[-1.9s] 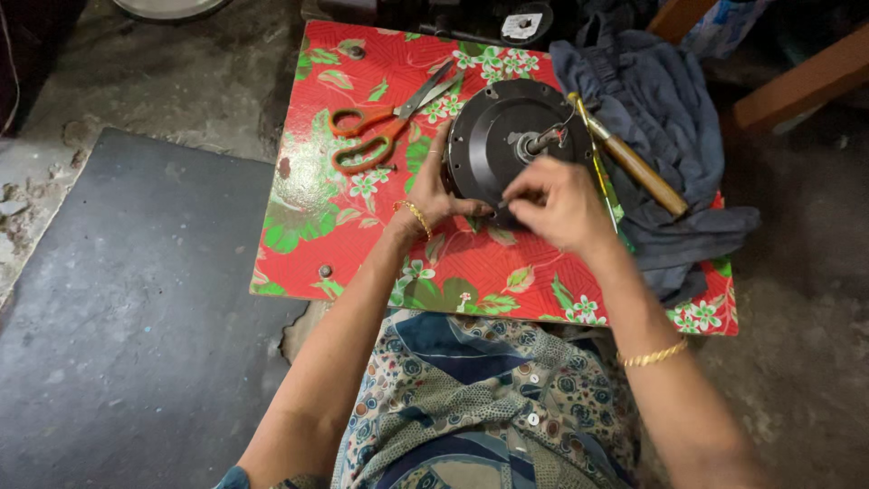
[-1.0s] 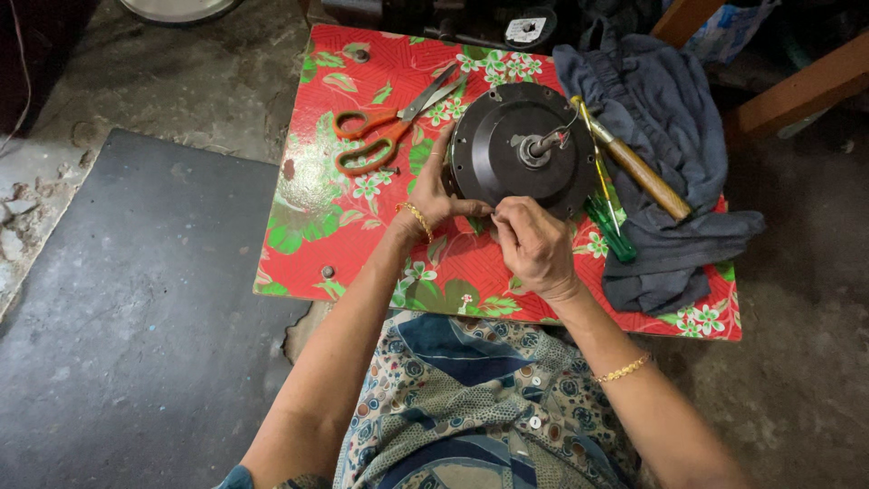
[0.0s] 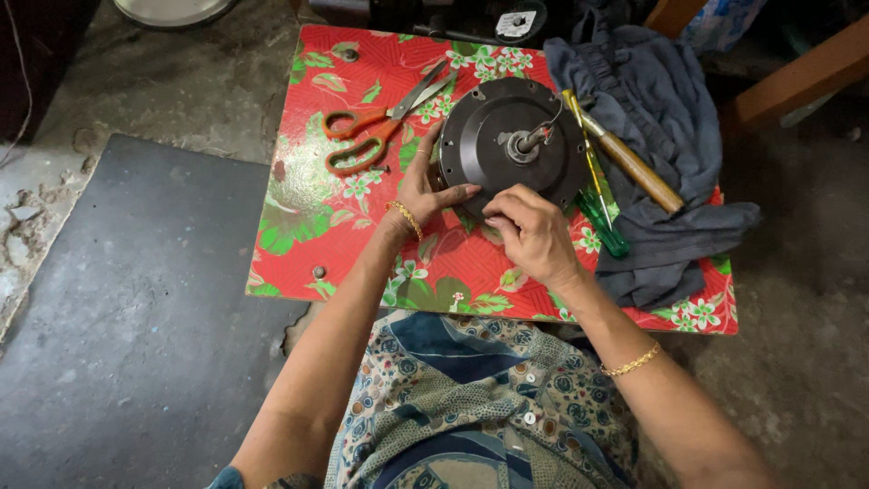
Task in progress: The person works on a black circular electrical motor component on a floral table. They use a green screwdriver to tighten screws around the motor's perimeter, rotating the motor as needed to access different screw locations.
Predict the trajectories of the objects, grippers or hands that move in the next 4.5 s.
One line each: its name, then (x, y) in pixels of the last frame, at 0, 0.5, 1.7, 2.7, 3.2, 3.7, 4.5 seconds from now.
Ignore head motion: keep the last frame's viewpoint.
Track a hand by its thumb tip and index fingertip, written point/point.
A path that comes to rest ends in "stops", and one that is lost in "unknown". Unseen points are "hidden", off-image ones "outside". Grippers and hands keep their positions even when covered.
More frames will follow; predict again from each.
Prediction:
black circular motor: (513, 145) (514, 148) (512, 148) (515, 148) (511, 155) (515, 155) (514, 164)
left hand: (470, 192)/(442, 120) (469, 190)/(442, 121) (472, 193)/(444, 109) (468, 192)/(445, 113) (467, 191)/(441, 116) (472, 191)/(445, 116) (476, 113)/(461, 90)
right hand: (490, 218)/(490, 209) (480, 220)/(485, 212) (465, 211)/(494, 218) (474, 214)/(496, 217) (482, 223)/(501, 210) (473, 217)/(497, 224) (565, 180)/(590, 174)

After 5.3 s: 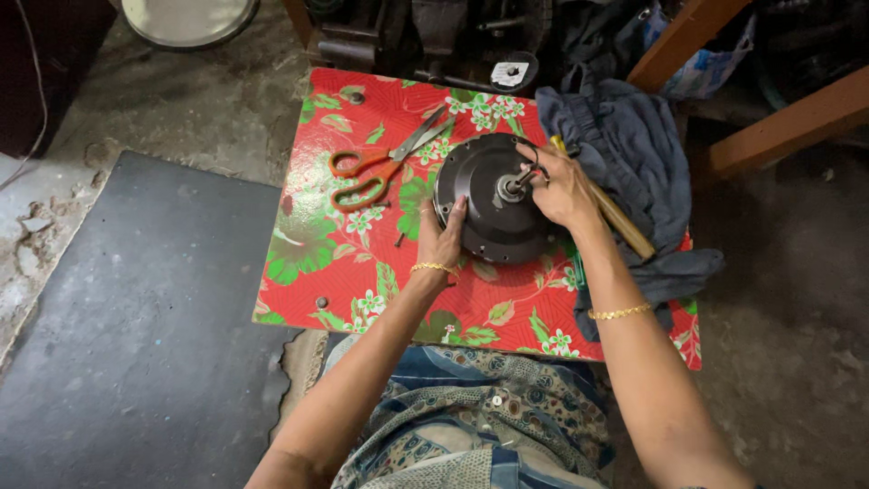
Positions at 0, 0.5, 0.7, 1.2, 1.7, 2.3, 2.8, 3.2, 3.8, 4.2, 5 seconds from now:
black circular motor: (498, 198) (496, 192) (506, 195) (505, 191) stops
small dark screw: (401, 240) (401, 240) hidden hidden hidden hidden (513, 237) (484, 248) (480, 251) hidden hidden
left hand: (462, 201)/(446, 194) (455, 197)/(444, 188) (447, 166)/(446, 186) (455, 179)/(455, 181) (460, 177)/(428, 173) (459, 188)/(435, 190) (454, 173)/(449, 164) (453, 171)/(451, 163) (456, 170)/(455, 165) (454, 171)/(455, 164) (452, 174)/(447, 161)
right hand: (536, 175)/(519, 144) (530, 166)/(510, 138) (518, 160)/(506, 141) (571, 148)/(589, 128) (408, 236)/(400, 220) (384, 217)/(385, 213) (515, 235)/(513, 227) (499, 246)/(489, 237) (490, 248)/(487, 246) (492, 254)/(486, 251) (485, 255)/(487, 254)

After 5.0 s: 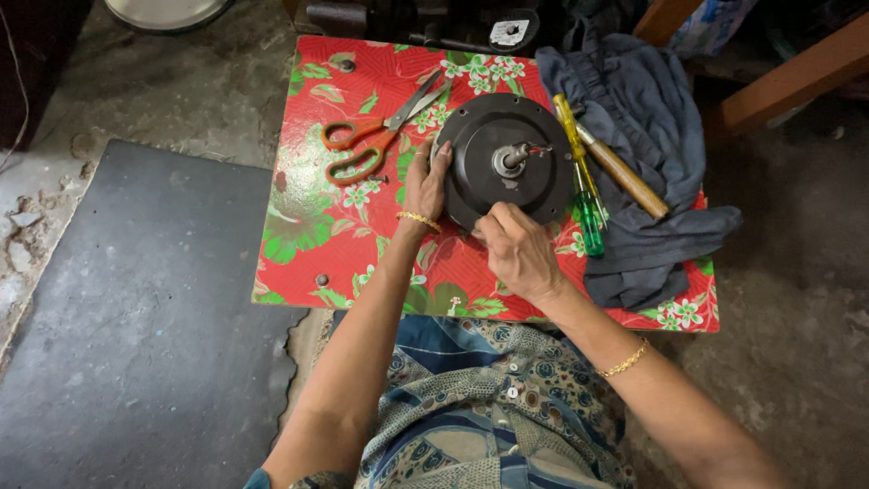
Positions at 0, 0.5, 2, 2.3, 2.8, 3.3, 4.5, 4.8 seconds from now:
right hand: (483, 231)/(485, 230) (478, 251)/(480, 222) (482, 235)/(491, 230) (480, 228)/(487, 224) (475, 232)/(492, 235) (473, 231)/(486, 232) (477, 230)/(490, 232) (476, 237)/(490, 236)

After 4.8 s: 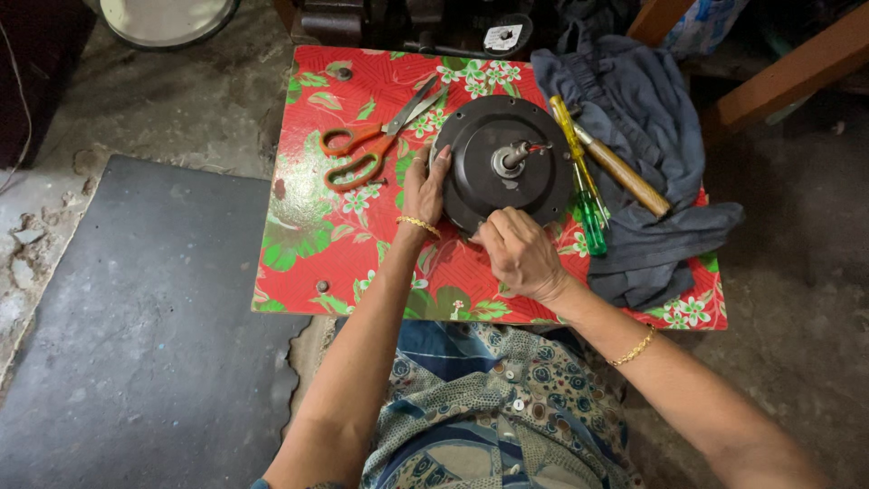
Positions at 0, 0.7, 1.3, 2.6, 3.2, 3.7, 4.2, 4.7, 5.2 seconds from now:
right hand: (478, 242)/(492, 241) (477, 263)/(476, 230) (472, 234)/(489, 235) (462, 228)/(483, 231) (481, 233)/(484, 224) (469, 228)/(486, 231) (474, 229)/(488, 231) (474, 229)/(490, 224) (466, 229)/(489, 233)

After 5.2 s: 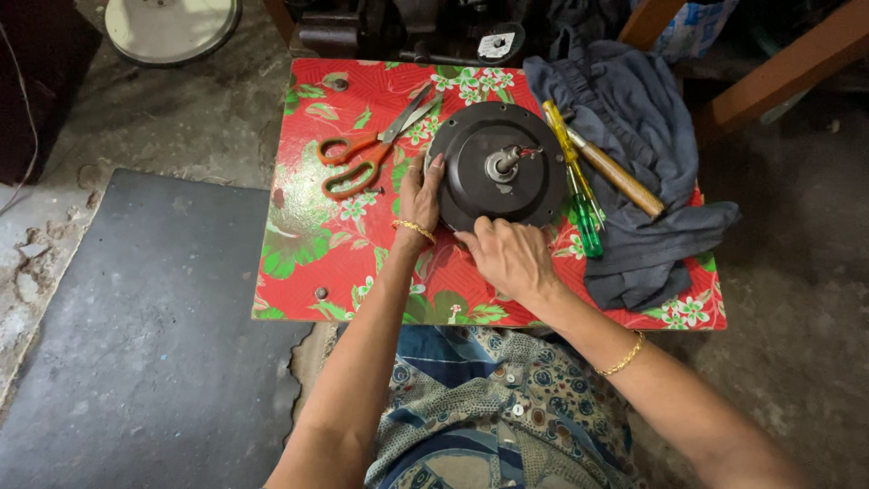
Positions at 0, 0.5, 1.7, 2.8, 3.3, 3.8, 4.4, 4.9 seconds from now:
black circular motor: (496, 168) (494, 174) (490, 161) (480, 144) stops
small dark screw: (379, 190) (379, 190) (379, 190) (379, 190) (422, 184) (473, 176) (459, 198) (456, 202)
left hand: (438, 160)/(439, 150) (431, 177)/(424, 157) (437, 146)/(428, 131) (434, 158)/(414, 147) (431, 153)/(396, 143) (439, 150)/(431, 140) stops
right hand: (462, 235)/(486, 239) (502, 217)/(524, 229) (584, 137)/(556, 129) (388, 182)/(395, 161) (354, 208)/(361, 212) (482, 178)/(476, 167) (462, 197)/(462, 192) (468, 204)/(461, 196)

